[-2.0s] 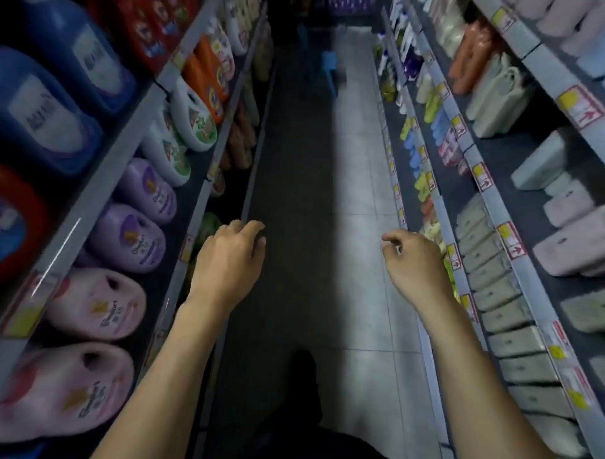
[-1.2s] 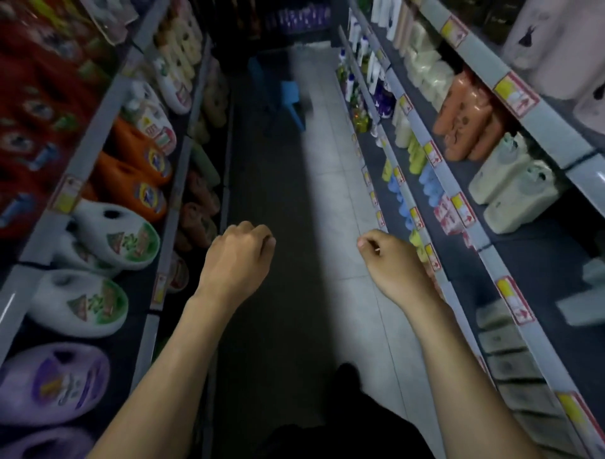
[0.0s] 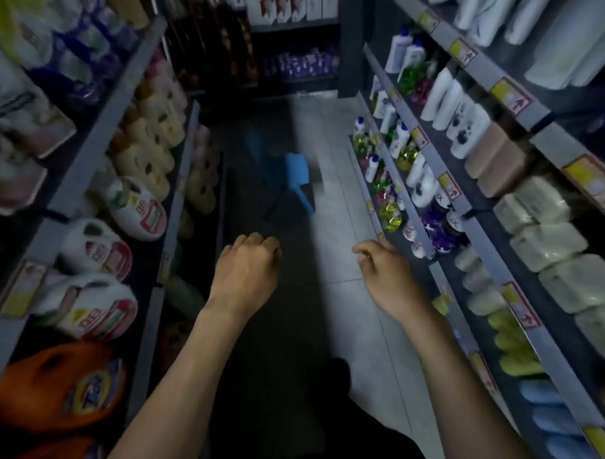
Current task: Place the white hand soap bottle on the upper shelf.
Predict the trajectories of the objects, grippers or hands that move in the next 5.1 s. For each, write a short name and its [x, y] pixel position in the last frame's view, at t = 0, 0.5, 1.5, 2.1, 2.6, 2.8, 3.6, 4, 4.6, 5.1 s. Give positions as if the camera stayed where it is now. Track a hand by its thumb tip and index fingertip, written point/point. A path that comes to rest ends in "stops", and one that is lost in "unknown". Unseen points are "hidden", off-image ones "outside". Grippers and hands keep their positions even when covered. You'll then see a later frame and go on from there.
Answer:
left hand: [272, 257]/[271, 255] [271, 134]/[266, 137] [342, 37]/[342, 39] [379, 41]/[380, 45] [379, 66]/[380, 70] [365, 100]/[364, 100] [362, 150]/[363, 151] [354, 112]/[357, 113] [368, 100]/[370, 102] [379, 50]/[382, 51]
right hand: [363, 256]/[355, 251] [330, 139]/[327, 139] [372, 50]/[371, 56] [395, 44]/[397, 53] [382, 75]/[384, 85] [371, 107]/[375, 115] [364, 157]/[369, 160] [361, 117]/[365, 118] [366, 94]/[369, 93] [384, 58]/[395, 51]

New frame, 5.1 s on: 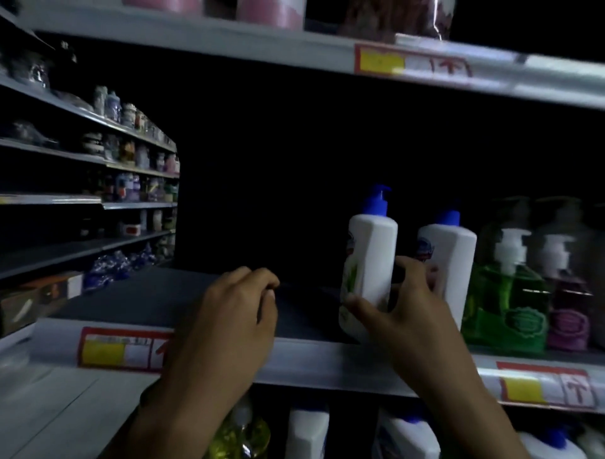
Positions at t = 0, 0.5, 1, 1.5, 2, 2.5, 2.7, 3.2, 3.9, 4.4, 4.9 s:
white Safeguard soap bottle with green aloe label: [368, 270] [273, 242] [136, 241] [110, 244] [107, 235] stops
white Safeguard soap bottle with pink flower label: [185, 429] [185, 429] [185, 429] [185, 429] [185, 429] [187, 425] [185, 439] [182, 440] [187, 437] [175, 438] outside
left hand: [273, 285]/[284, 283] [139, 248]/[155, 233] [89, 269]/[110, 253] [62, 275]/[85, 259] [82, 432]/[97, 423] [202, 422]/[177, 405] [189, 419]/[175, 400] [153, 441]/[160, 397] [150, 446]/[160, 421] outside/[158, 414] outside/[160, 418]
right hand: [345, 298]/[385, 256] [250, 270]/[270, 232] [118, 269]/[140, 222] [97, 273]/[126, 228] [216, 426]/[200, 423] outside/[197, 429] outside/[199, 429] outside/[195, 428] [198, 458]/[214, 433] outside/[195, 433] outside/[215, 431]

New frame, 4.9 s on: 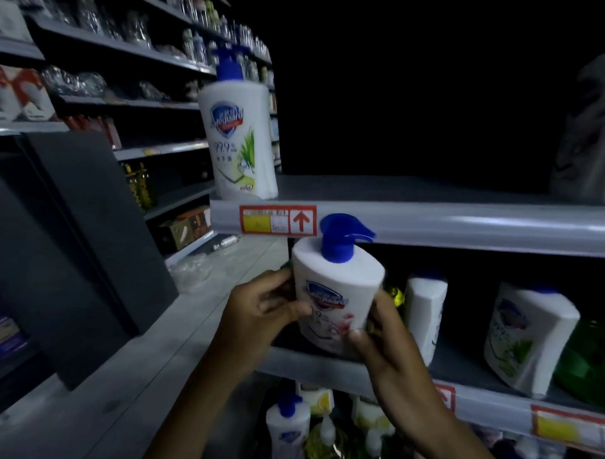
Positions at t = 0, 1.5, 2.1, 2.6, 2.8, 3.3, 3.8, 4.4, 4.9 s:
white Safeguard soap bottle with green aloe label: [238, 134] [251, 143] [249, 141] [260, 141] stops
white Safeguard soap bottle with pink flower label: [335, 293] [304, 140] [298, 141] [294, 141] stops
white Safeguard soap bottle with pink flower label: [581, 133] [581, 133] [581, 133] [581, 133] [581, 133] outside [598, 123] [444, 129] [373, 140]
left hand: [307, 307]/[305, 265] [240, 151]/[227, 123] [231, 154]/[226, 131] [239, 155]/[251, 152] [228, 133]/[217, 123] [493, 158]/[490, 156] [524, 152]/[522, 151] [422, 156]/[402, 96] [292, 164]/[285, 129]
right hand: [347, 326]/[350, 270] [292, 170]/[293, 137] [260, 190]/[275, 106] [256, 189]/[278, 122] [314, 149]/[329, 93] [588, 154]/outside [553, 157]/[601, 146] [446, 181]/[438, 133] [377, 171]/[376, 140]

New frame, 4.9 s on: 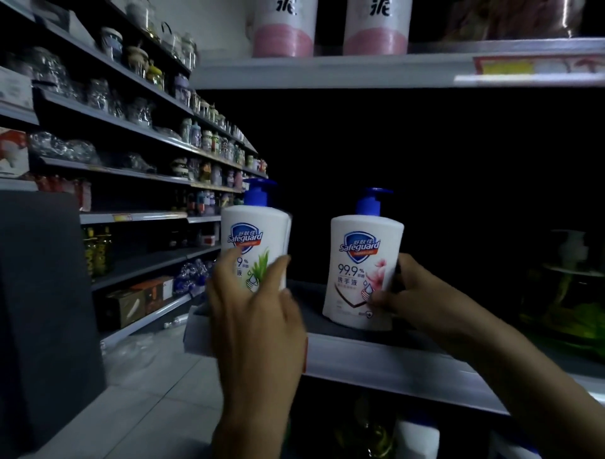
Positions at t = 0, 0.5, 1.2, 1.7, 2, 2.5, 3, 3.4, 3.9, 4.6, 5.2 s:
white Safeguard soap bottle with pink flower label: [363, 267] [321, 256] [315, 247] stops
white Safeguard soap bottle with green aloe label: [417, 439] [417, 439] outside outside outside outside outside [492, 416] [341, 262] [323, 258] [322, 261]
left hand: [288, 290]/[284, 254] [260, 302]/[271, 274] outside/[364, 432] outside outside/[401, 449] outside outside [449, 426]/[417, 331] [256, 270]/[220, 225] [261, 282]/[228, 249] outside
right hand: [368, 301]/[367, 269] [329, 288]/[327, 259] outside outside/[438, 443] outside/[432, 449] outside/[440, 436] outside outside/[496, 373] [336, 266]/[350, 255] [312, 298]/[320, 274] outside/[548, 445]

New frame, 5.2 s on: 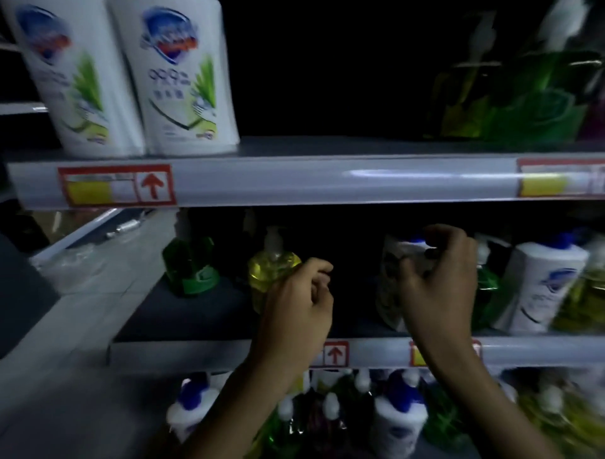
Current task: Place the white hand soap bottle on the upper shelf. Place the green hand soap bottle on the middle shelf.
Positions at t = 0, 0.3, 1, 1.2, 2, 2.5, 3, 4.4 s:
white Safeguard soap bottle with green aloe label: [401, 279] [409, 280] [381, 284] [385, 287] [302, 26] [272, 77] [271, 123] [271, 123]
green hand soap pump bottle: [191, 263] [191, 263] [191, 263] [191, 263] [191, 263] [191, 263] [191, 263] [170, 289]
left hand: [322, 279]/[337, 263] [366, 279]/[368, 246] [376, 302]/[353, 258] [373, 306]/[368, 261] [262, 89]/outside [243, 100]/[241, 51] [222, 286]/[227, 302] [172, 295]/[160, 258]
right hand: [410, 257]/[421, 231] [402, 291]/[423, 270] [389, 317]/[389, 278] [394, 321]/[389, 267] [303, 82]/[307, 50] [271, 95]/[274, 90] [308, 266]/[297, 269] [199, 303]/[203, 262]

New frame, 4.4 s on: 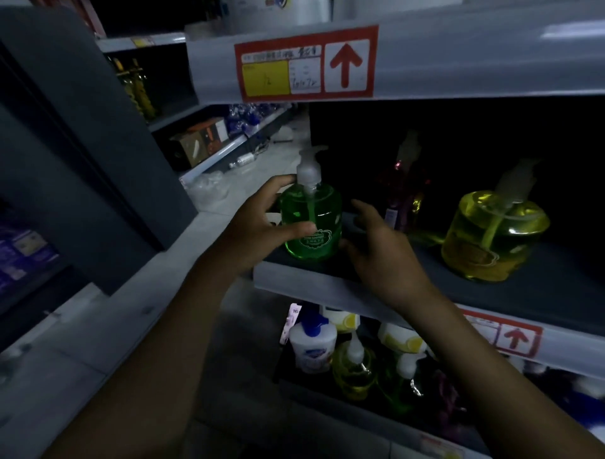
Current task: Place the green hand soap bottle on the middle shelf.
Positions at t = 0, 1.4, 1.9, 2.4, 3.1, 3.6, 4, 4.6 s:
green hand soap pump bottle: [311, 218] [291, 222] [291, 222] [291, 222] [291, 222] [298, 224] [306, 227] [281, 216]
green hand soap pump bottle: [405, 386] [405, 386] [411, 403] [426, 329] [388, 228] [336, 210] [315, 188] [325, 186]
left hand: [317, 224]/[306, 181] [397, 380]/[403, 374] [391, 369]/[402, 377] [384, 316]/[387, 291] [288, 213]/[261, 189] [312, 213]/[289, 186] [308, 215]/[287, 183] [416, 228]/[422, 209]
right hand: [340, 238]/[348, 193] [430, 387]/[411, 346] [424, 399]/[403, 356] [500, 210]/[483, 235] [392, 167]/[386, 167] [349, 178]/[344, 190] [297, 169]/[305, 181] [483, 231]/[460, 235]

